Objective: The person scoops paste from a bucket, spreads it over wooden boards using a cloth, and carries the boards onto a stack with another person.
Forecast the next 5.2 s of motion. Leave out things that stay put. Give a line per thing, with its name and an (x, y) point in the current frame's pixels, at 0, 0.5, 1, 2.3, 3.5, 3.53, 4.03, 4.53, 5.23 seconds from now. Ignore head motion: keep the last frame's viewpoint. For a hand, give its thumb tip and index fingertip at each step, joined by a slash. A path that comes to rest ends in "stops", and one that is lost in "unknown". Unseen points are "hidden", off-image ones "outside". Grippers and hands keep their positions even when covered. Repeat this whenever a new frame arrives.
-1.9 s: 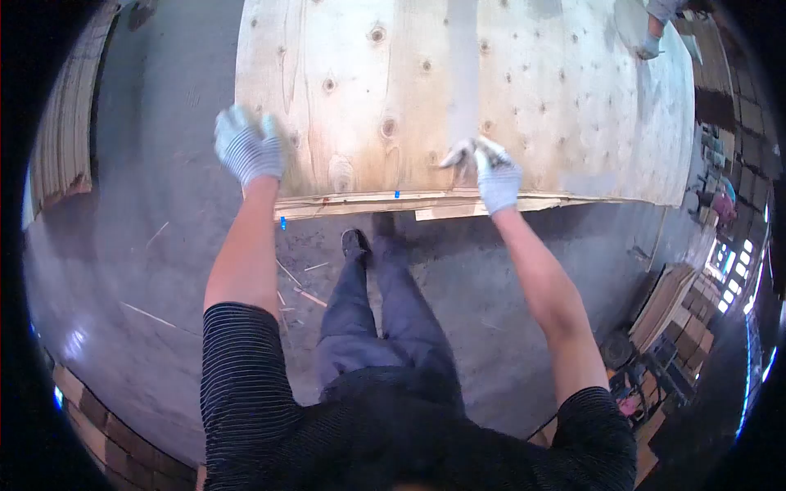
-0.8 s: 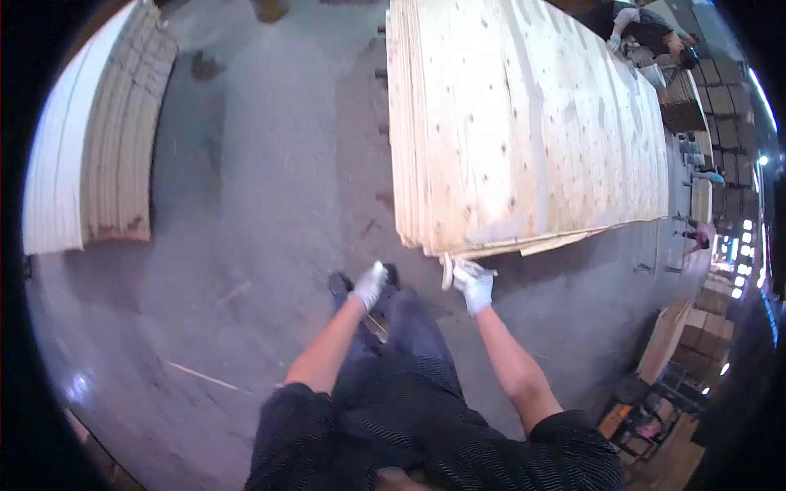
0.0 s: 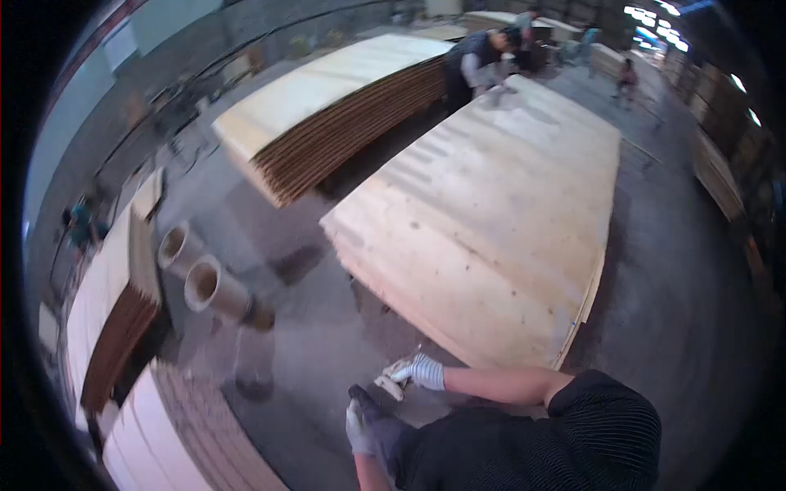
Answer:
putty scraper with paste: (393, 381) (364, 278) (354, 184) (348, 184) (340, 162) (341, 161) (340, 168) (336, 220) (369, 236)
large plywood board: (504, 209) (504, 209) (504, 209) (429, 107) (423, 99) (424, 98) (425, 95) (429, 116) (382, 107)
left hand: (358, 407)/(362, 398) (281, 297)/(287, 304) (315, 225)/(320, 236) (335, 213)/(342, 225) (339, 206)/(344, 218) (340, 206)/(344, 218) (338, 196)/(341, 208) (317, 197)/(319, 204) (279, 153)/(278, 157)
right hand: (393, 377)/(386, 374) (365, 273)/(364, 270) (358, 182)/(356, 183) (351, 181)/(355, 181) (345, 159)/(343, 160) (345, 159)/(343, 160) (343, 168)/(341, 168) (338, 219)/(347, 215) (381, 235)/(375, 231)

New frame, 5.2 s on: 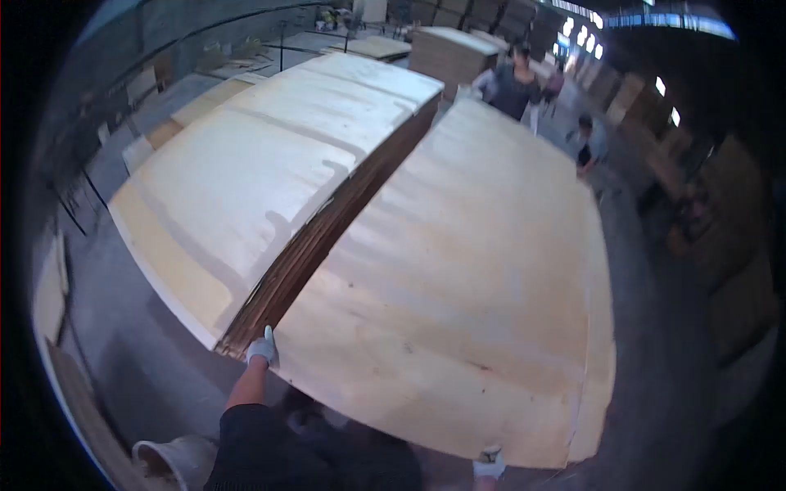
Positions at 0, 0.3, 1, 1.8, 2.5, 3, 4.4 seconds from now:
putty scraper with paste: (490, 454) (534, 462) (56, 263) (283, 477) outside outside (89, 294)
large plywood board: (454, 258) (441, 205) (308, 130) (229, 182) (241, 171) stops
left hand: (264, 340)/(260, 341) (301, 353)/(300, 359) (298, 358)/(316, 369) (230, 385)/(232, 376) (225, 425)/(227, 417) (228, 420)/(223, 415) (62, 264)/(70, 262)
right hand: (505, 450)/(498, 450) (556, 459)/(550, 453) (47, 273)/(60, 250) (277, 478)/(287, 473) outside outside (87, 305)/(90, 296)

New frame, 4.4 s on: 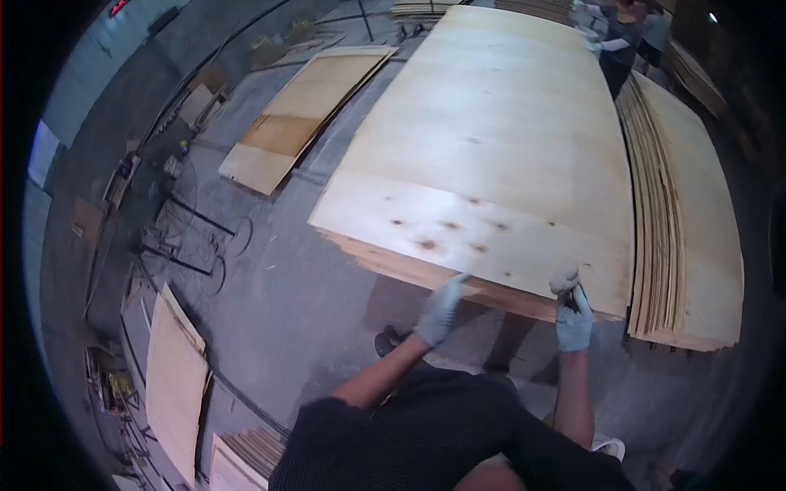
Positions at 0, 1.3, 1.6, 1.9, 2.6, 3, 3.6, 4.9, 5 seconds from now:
putty scraper with paste: (566, 285) (348, 207) (427, 175) (477, 191) (338, 159) (367, 131) (407, 70) (419, 39) (432, 45)
left hand: (456, 291)/(466, 279) (370, 119)/(377, 118) (408, 116)/(410, 103) (409, 115)/(410, 103) (396, 91)/(404, 85) (396, 90)/(405, 82) (437, 55)/(445, 52) (446, 24)/(450, 21) (447, 24)/(452, 21)
right hand: (576, 297)/(570, 285) (348, 213)/(354, 207) (422, 178)/(432, 177) (478, 191)/(483, 191) (335, 161)/(339, 160) (363, 131)/(367, 134) (408, 69)/(412, 71) (419, 38)/(423, 41) (431, 44)/(434, 47)

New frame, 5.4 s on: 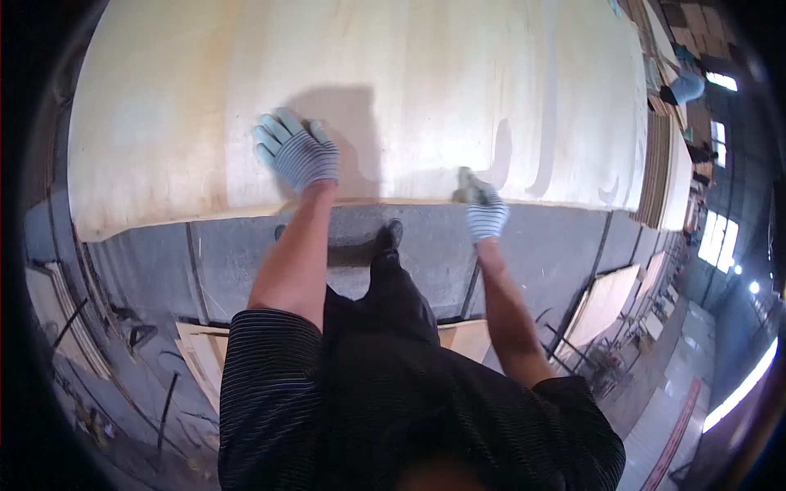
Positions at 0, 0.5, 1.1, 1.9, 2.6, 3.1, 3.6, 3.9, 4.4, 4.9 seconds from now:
putty scraper with paste: (469, 187) (268, 109) outside (169, 174) (87, 222) (90, 211) (63, 106) hidden hidden hidden
left hand: (314, 123)/(278, 112) (134, 107)/(120, 103) (114, 113)/(98, 117) (77, 176)/(74, 182) (82, 189)/(82, 178) (75, 270)/(78, 270) (64, 136)/(71, 139) (65, 112)/(66, 115) unknown
right hand: (469, 190)/(467, 179) (273, 108)/(280, 93) outside (167, 170)/(174, 156) (89, 222)/(86, 213) (91, 211)/(90, 204) (62, 107)/(65, 102) unknown

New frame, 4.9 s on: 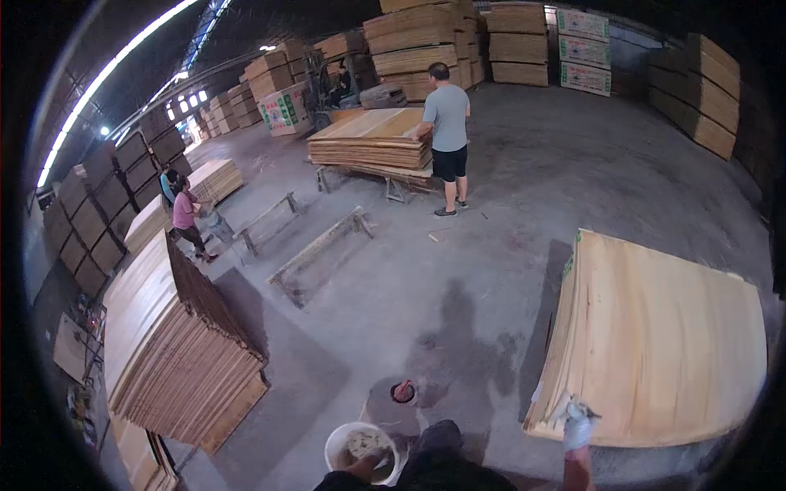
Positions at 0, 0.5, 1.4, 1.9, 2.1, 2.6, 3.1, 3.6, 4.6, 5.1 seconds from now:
putty scraper with paste: (567, 408) (565, 258) (589, 215) (597, 236) (597, 229) (620, 235) (631, 294) (638, 236) (697, 257) (711, 314)
left hand: (380, 455)/(377, 457) (451, 299)/(447, 303) (529, 185)/(525, 188) (574, 180)/(569, 180) (580, 177)/(574, 176) (661, 250)/(666, 253) (664, 268)/(672, 267) (666, 258)/(672, 265) (713, 280)/(716, 284) (720, 285)/(725, 286)
right hand: (573, 406)/(578, 402) (568, 257)/(569, 256) (592, 215)/(594, 220) (599, 237)/(601, 241) (597, 229)/(599, 231) (619, 233)/(619, 238) (631, 294)/(633, 296) (636, 233)/(638, 236) (697, 257)/(697, 260) (713, 314)/(711, 318)

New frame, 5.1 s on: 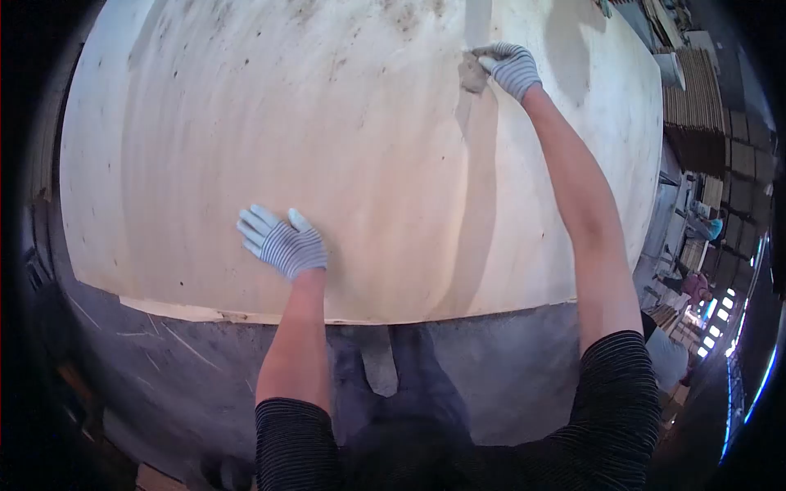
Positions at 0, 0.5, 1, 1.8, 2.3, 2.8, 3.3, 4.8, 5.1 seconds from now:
putty scraper with paste: (475, 69) (405, 323) (164, 296) (114, 218) (90, 296) (88, 289) hidden hidden hidden
left hand: (289, 211)/(251, 208) (299, 251)/(274, 225) (104, 228)/(92, 223) (84, 224)/(75, 225) (69, 248)/(67, 244) (72, 247)/(73, 241) unknown
right hand: (480, 63)/(480, 58) (408, 329)/(407, 321) (168, 296)/(164, 284) (118, 225)/(112, 215) (89, 296)/(88, 288) (90, 294)/(87, 286) unknown

